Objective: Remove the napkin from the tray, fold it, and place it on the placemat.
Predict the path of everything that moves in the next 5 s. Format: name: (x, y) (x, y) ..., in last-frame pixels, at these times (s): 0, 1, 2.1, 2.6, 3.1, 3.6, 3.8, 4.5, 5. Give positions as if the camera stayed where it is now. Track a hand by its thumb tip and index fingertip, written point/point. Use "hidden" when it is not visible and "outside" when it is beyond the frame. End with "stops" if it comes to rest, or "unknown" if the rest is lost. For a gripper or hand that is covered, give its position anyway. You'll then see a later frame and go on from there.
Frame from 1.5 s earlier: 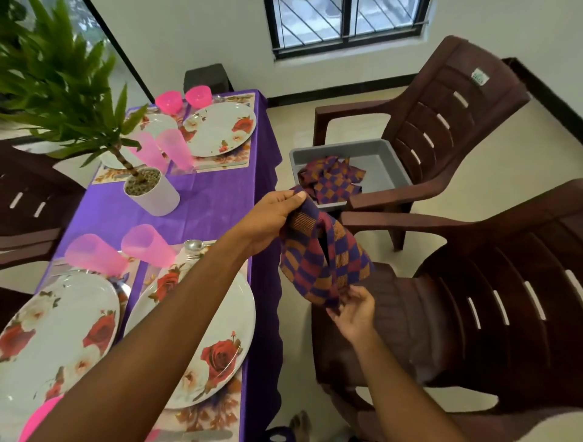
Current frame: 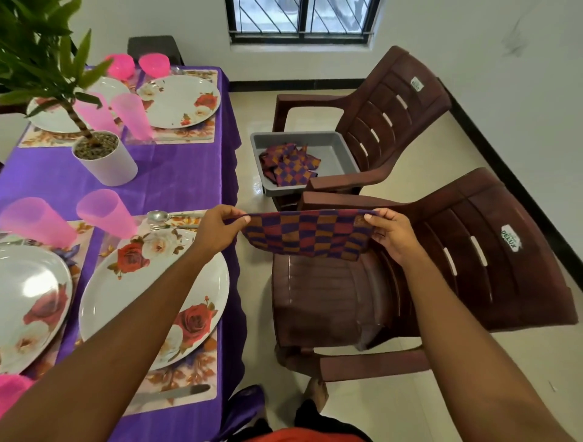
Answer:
purple and orange checkered napkin: (308, 232) (290, 253) (300, 259) (303, 268) (291, 280) (299, 290) (300, 290) (300, 267) (299, 264)
left hand: (246, 216)/(244, 215) (288, 233)/(290, 226) (274, 238)/(253, 217) (291, 244)/(292, 244) (284, 271)/(268, 241) (280, 275)/(279, 267) (284, 268)/(281, 266) (268, 238)/(268, 231) (284, 263)/(285, 246)
right hand: (366, 220)/(368, 216) (297, 234)/(298, 226) (321, 231)/(311, 220) (342, 236)/(350, 225) (312, 285)/(317, 259) (325, 284)/(323, 270) (325, 291)/(323, 275) (313, 263)/(321, 236) (319, 258)/(321, 233)

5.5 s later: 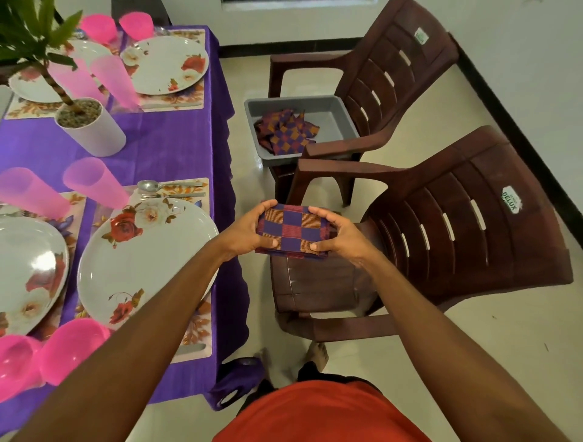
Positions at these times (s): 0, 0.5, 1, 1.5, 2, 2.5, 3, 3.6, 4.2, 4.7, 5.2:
purple and orange checkered napkin: (293, 231) (259, 205) (181, 158) (173, 166) (173, 163) (174, 161) (170, 164) stops
purple and orange checkered napkin: (292, 136) (292, 136) (292, 136) (292, 136) (292, 136) (292, 136) (292, 136) (295, 131) (300, 139) (298, 139) (303, 105)
left hand: (279, 246)/(276, 206) (238, 215)/(233, 183) (156, 159)/(163, 142) (153, 169)/(150, 147) (159, 169)/(151, 145) (167, 168)/(160, 156) (247, 163)/(250, 160) (257, 143)/(251, 144) (258, 146)/(255, 142) (258, 146)/(255, 143) (264, 127)/(265, 121)
right hand: (310, 249)/(310, 211) (279, 219)/(274, 182) (194, 164)/(192, 138) (182, 169)/(183, 144) (176, 157)/(178, 134) (178, 158)/(177, 146) (294, 155)/(291, 155) (273, 137)/(273, 133) (281, 152)/(280, 149) (282, 150)/(285, 150) (308, 78)/(309, 81)

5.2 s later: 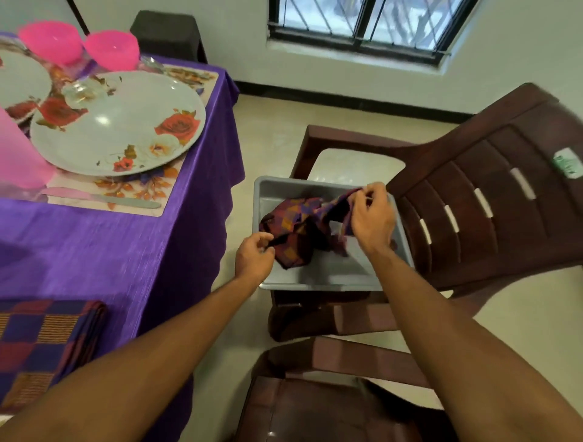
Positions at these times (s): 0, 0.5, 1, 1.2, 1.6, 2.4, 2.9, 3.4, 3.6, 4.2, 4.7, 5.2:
purple and orange checkered napkin: (339, 217) (336, 273) (330, 287) (329, 285) (326, 276) (355, 349) (316, 389) outside outside outside outside outside
left hand: (268, 248)/(272, 236) (350, 292)/(332, 273) (328, 285)/(327, 294) (325, 279)/(316, 295) (329, 287)/(325, 269) (333, 380)/(340, 374) outside/(310, 434) outside outside outside unknown
right hand: (361, 193)/(361, 197) (339, 241)/(342, 253) (332, 273)/(334, 282) (324, 316)/(324, 287) (364, 298)/(352, 291) (345, 366)/(327, 374) (370, 437)/outside outside unknown

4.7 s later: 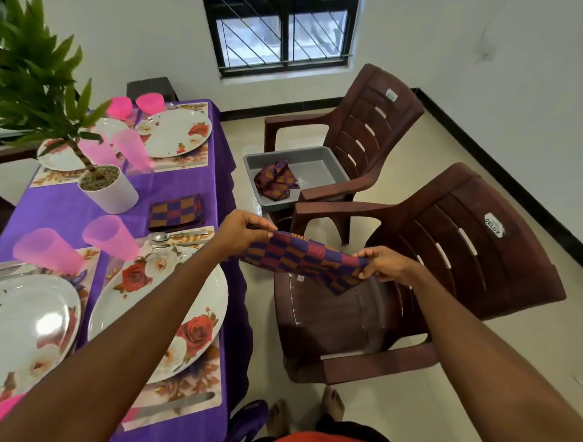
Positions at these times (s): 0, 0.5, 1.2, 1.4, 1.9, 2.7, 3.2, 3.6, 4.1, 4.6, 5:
purple and orange checkered napkin: (305, 259) (298, 262) (313, 251) (310, 262) (308, 282) (304, 252) (318, 265) (323, 278) (303, 293) (308, 296) (311, 286)
left hand: (272, 231)/(276, 229) (271, 226)/(276, 224) (262, 220)/(263, 216) (298, 243)/(297, 237) (307, 253)/(304, 247) (304, 242)/(308, 236) (303, 276)/(294, 253) (307, 270)/(305, 258) (292, 261)/(285, 249) (289, 285)/(286, 276) (288, 268)/(286, 267)
right hand: (366, 279)/(355, 269) (355, 269)/(352, 247) (370, 222)/(368, 227) (325, 245)/(326, 249) (312, 260)/(309, 255) (309, 257)/(308, 239) (334, 247)/(328, 239) (343, 238)/(341, 230) (319, 293)/(321, 269) (324, 285)/(322, 279) (330, 272)/(329, 269)

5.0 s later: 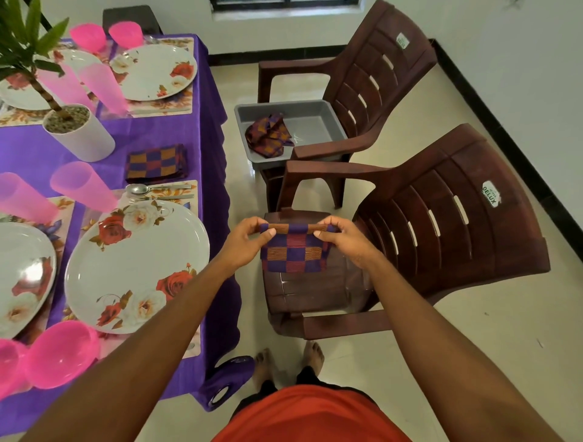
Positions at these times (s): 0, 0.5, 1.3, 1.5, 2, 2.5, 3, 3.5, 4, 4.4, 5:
purple and orange checkered napkin: (294, 247) (285, 228) (293, 218) (295, 209) (278, 182) (187, 125) (159, 129) (162, 123) (154, 125) stops
left hand: (271, 228)/(270, 227) (257, 206)/(251, 203) (285, 232)/(274, 196) (284, 219)/(276, 191) (264, 192)/(259, 169) (175, 124)/(168, 114) (146, 130)/(144, 126) (165, 121)/(160, 110) (214, 115)/(213, 117) (218, 112)/(215, 118) (219, 110)/(217, 117)
right hand: (315, 234)/(314, 231) (309, 208)/(305, 197) (316, 219)/(304, 203) (313, 210)/(308, 196) (291, 195)/(290, 169) (193, 130)/(194, 111) (163, 126)/(164, 111) (178, 115)/(180, 108) (256, 145)/(260, 147) (253, 146)/(257, 145) (261, 121)/(259, 122)

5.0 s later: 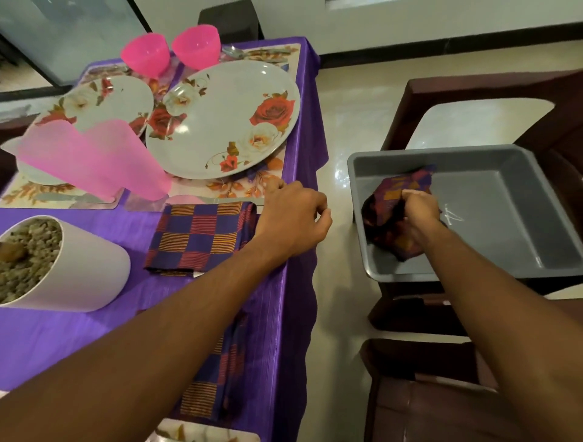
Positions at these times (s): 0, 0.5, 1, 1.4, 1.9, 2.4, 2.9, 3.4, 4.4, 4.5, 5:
purple and orange checkered napkin: (394, 211) (426, 181) (486, 225) (451, 286) (508, 369) outside outside outside outside outside outside
purple and orange checkered napkin: hidden (458, 213) (450, 217) (444, 221) (436, 225) stops
left hand: (329, 204)/(322, 212) (329, 208)/(321, 214) (425, 244)/(404, 190) (532, 293)/(503, 269) outside outside outside outside unknown
right hand: (399, 197)/(392, 196) (485, 91)/(479, 96) (549, 131)/(533, 138) (579, 292)/(559, 259) outside outside unknown

